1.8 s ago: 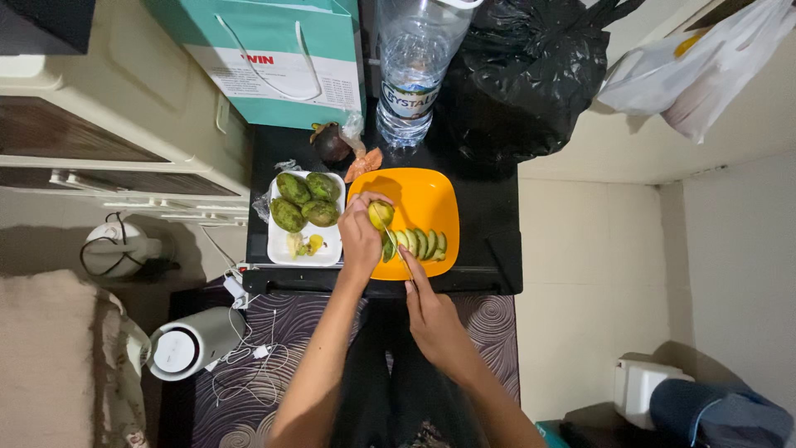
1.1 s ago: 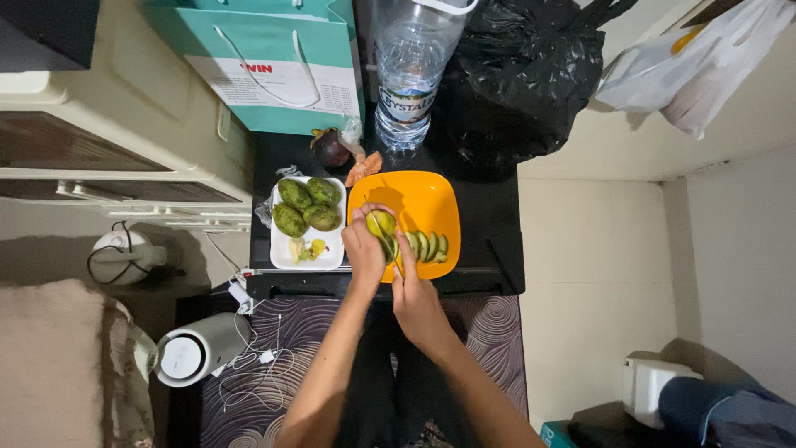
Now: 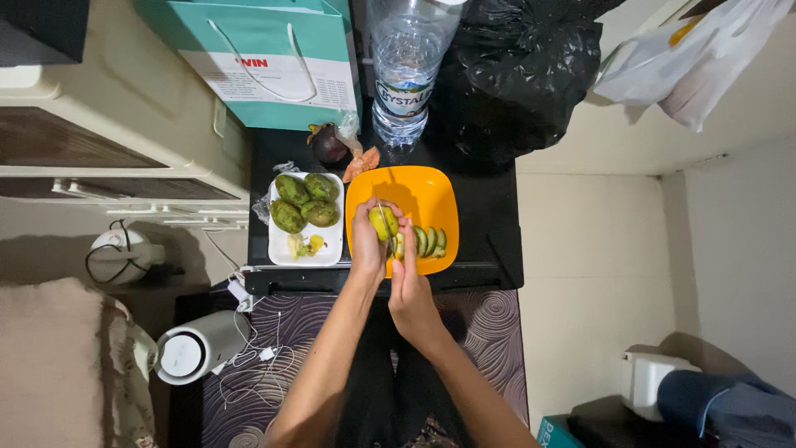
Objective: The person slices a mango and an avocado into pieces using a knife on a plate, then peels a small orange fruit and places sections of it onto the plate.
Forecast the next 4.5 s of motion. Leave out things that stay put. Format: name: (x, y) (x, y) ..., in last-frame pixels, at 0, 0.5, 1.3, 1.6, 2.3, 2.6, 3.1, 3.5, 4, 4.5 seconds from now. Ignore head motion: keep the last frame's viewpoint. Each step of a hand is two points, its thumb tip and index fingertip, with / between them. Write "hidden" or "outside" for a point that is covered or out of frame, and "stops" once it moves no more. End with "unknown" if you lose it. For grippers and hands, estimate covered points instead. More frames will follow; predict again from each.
red-handled kitchen knife: (386, 224) (378, 219) (387, 217) (381, 216) (398, 234) (399, 246) (391, 246) (392, 242) (376, 216) (376, 216)
left hand: (369, 200)/(390, 209) (370, 209)/(390, 212) (367, 210)/(395, 217) (368, 218)/(393, 215) (365, 196)/(386, 193) (360, 188)/(391, 199) (352, 187)/(383, 199) (361, 189)/(384, 197) (361, 194)/(387, 203) (365, 204)/(390, 207)
right hand: (398, 261)/(412, 220) (393, 259)/(409, 222) (397, 261)/(409, 222) (395, 259)/(411, 222) (418, 279)/(420, 239) (416, 285)/(422, 246) (403, 283)/(407, 243) (398, 265)/(404, 227) (389, 255)/(404, 215) (388, 250)/(408, 211)

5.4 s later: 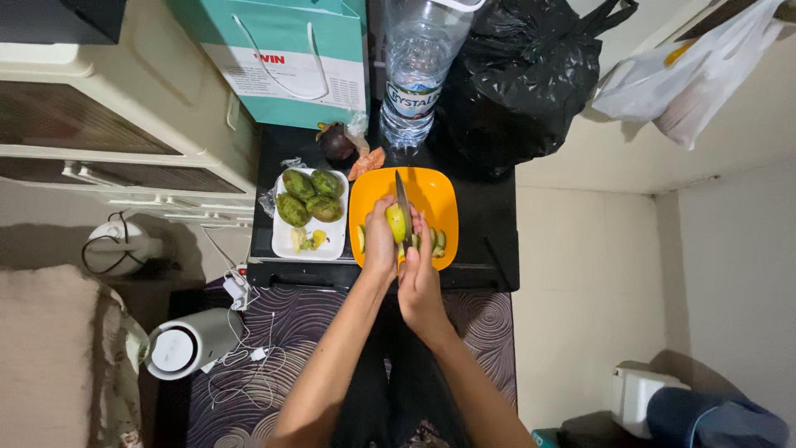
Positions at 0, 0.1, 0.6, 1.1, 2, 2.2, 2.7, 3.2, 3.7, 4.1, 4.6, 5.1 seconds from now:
red-handled kitchen knife: (403, 207) (401, 210) (394, 207) (417, 228) (438, 231) (433, 234) (425, 241) (414, 242) (399, 236) (401, 229) (407, 210) (398, 211)
left hand: (387, 197)/(407, 205) (386, 199)/(405, 210) (370, 212)/(392, 214) (375, 201)/(398, 204) (391, 213)/(417, 203) (395, 212)/(414, 199) (394, 214)/(408, 199) (382, 188)/(410, 204) (370, 188)/(400, 200) (367, 189)/(398, 195) (370, 170)/(405, 193) (377, 184)/(403, 203)
right hand: (411, 249)/(421, 216) (408, 251)/(418, 221) (403, 241)/(409, 211) (434, 264)/(428, 237) (452, 267)/(431, 252) (447, 273)/(430, 253) (441, 278)/(430, 258) (423, 279)/(427, 248) (404, 262)/(412, 235) (408, 250)/(413, 229) (425, 253)/(430, 244) (407, 255)/(410, 250)

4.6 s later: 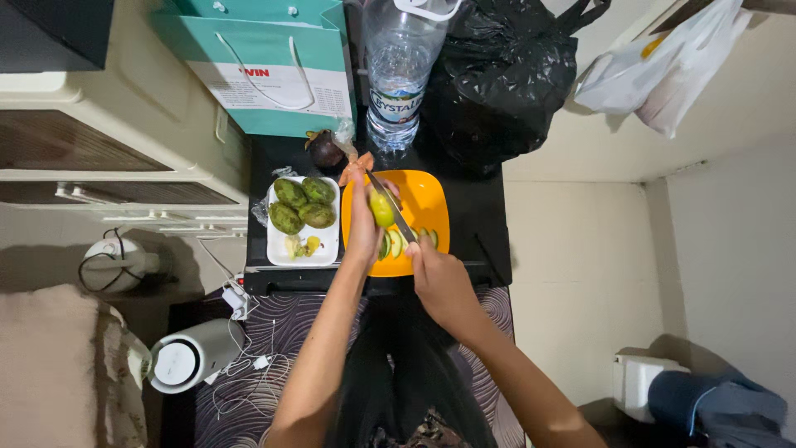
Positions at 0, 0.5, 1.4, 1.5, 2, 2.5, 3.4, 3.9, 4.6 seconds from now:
red-handled kitchen knife: (393, 209) (385, 211) (381, 206) (384, 206) (425, 222) (411, 236) (395, 233) stops
left hand: (354, 172)/(390, 193) (363, 186)/(389, 203) (370, 209)/(390, 209) (370, 207)/(393, 207) (369, 195)/(391, 194) (372, 189)/(392, 200) (361, 191)/(387, 201) stops
right hand: (413, 251)/(418, 242) (396, 254)/(399, 248) (390, 253)/(395, 235) (396, 249)/(397, 233) (445, 265)/(435, 272) (427, 273)/(425, 273) (402, 259)/(405, 257) (398, 257)/(402, 255) (405, 255)/(408, 245)

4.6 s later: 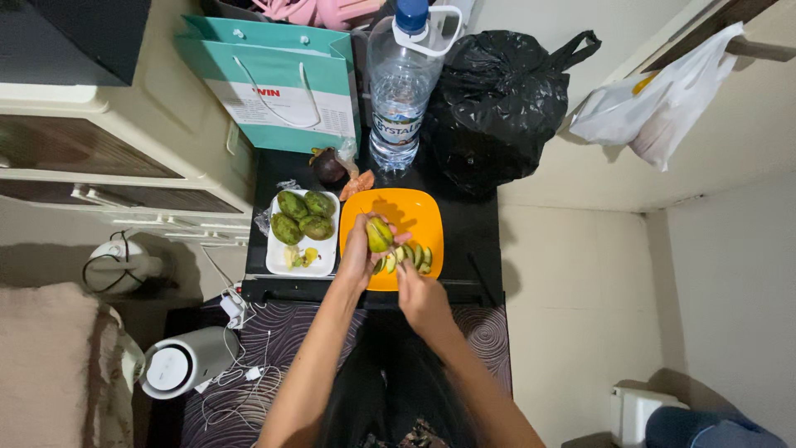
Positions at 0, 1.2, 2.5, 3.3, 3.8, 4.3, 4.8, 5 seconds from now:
small yellow-green mango: (379, 234) (375, 233) (350, 250) (355, 266) (383, 257) (391, 261) stops
red-handled kitchen knife: (392, 251) (375, 234) (398, 205) (421, 196) (446, 193) (415, 236) (419, 236) (410, 243)
pale yellow mango slice: hidden hidden (402, 221) (418, 230) (428, 236) stops
left hand: (361, 214)/(384, 221) (355, 220)/(376, 221) (331, 231)/(351, 235) (335, 246)/(359, 249) (367, 240)/(389, 242) (377, 237)/(396, 250) stops
right hand: (400, 272)/(403, 262) (395, 274)/(398, 268) (415, 229)/(416, 216) (425, 227)/(438, 230) (441, 228)/(446, 225) (385, 284)/(408, 246) (397, 275)/(401, 261) (397, 271)/(403, 257)

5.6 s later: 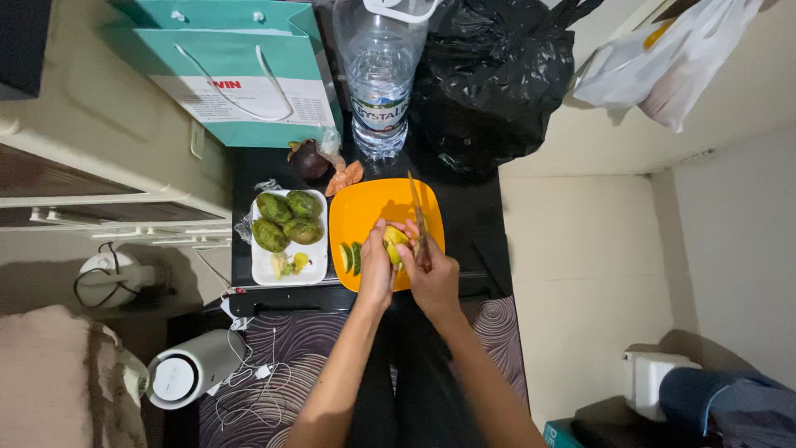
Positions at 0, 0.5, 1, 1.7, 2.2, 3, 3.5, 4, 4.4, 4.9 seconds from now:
small yellow-green mango: (396, 243) (399, 245) (392, 238) (398, 238) (392, 236) (380, 221) (382, 225) (379, 226) (378, 226) (389, 225)
red-handled kitchen knife: (418, 218) (418, 205) (432, 210) (420, 226) (381, 207) (393, 229) (386, 231) (374, 230) (374, 225) (406, 192)
left hand: (378, 222)/(402, 230) (380, 224)/(402, 231) (377, 214)/(399, 223) (380, 216)/(401, 225) (381, 217)/(397, 222) (361, 201)/(380, 206) (364, 203)/(387, 209) (358, 213)/(379, 213) (355, 212)/(374, 211) (370, 208)/(393, 213)
right hand: (404, 244)/(412, 220) (406, 238)/(405, 225) (404, 252)/(413, 244) (405, 250)/(416, 246) (395, 244)/(401, 237) (410, 257)/(407, 227) (405, 263)/(405, 228) (391, 268)/(397, 227) (390, 264)/(399, 223) (401, 231)/(411, 221)

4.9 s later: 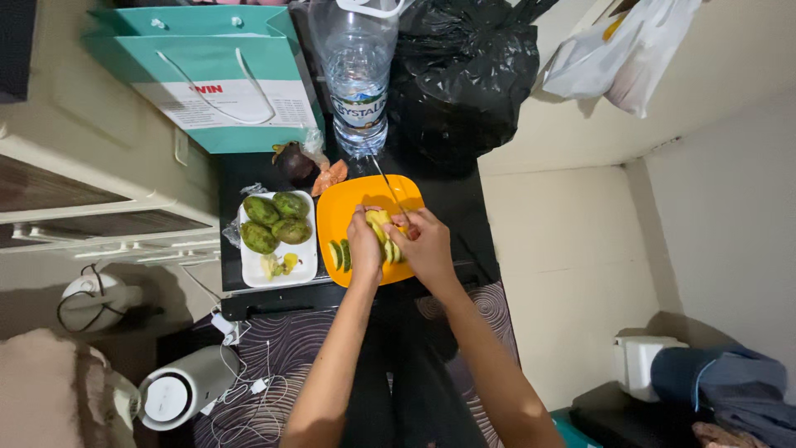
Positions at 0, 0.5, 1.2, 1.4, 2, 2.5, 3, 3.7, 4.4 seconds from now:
small yellow-green mango: (376, 224) (352, 224) (346, 234) (351, 236) (362, 249) (358, 246) (365, 247) (376, 244) (374, 258)
red-handled kitchen knife: (389, 189) (441, 163) (396, 182) (418, 193) (357, 257) (361, 260) (355, 246) (373, 237) (368, 238)
pale yellow mango slice: (384, 219) (415, 207) (410, 213) (409, 215) (405, 221) stops
left hand: (356, 209)/(379, 212) (327, 208)/(352, 206) (322, 217)/(346, 217) (328, 216)/(350, 219) (322, 238)/(365, 238) (325, 233)/(363, 234) (335, 230)/(367, 231) (354, 227)/(380, 227) (353, 240)/(378, 242)
right hand: (387, 228)/(396, 218) (420, 213)/(426, 209) (400, 220)/(409, 219) (403, 218)/(418, 217) (377, 295)/(388, 258) (374, 295)/(382, 261) (372, 279)/(386, 244) (390, 272)/(394, 236) (391, 276)/(385, 263)

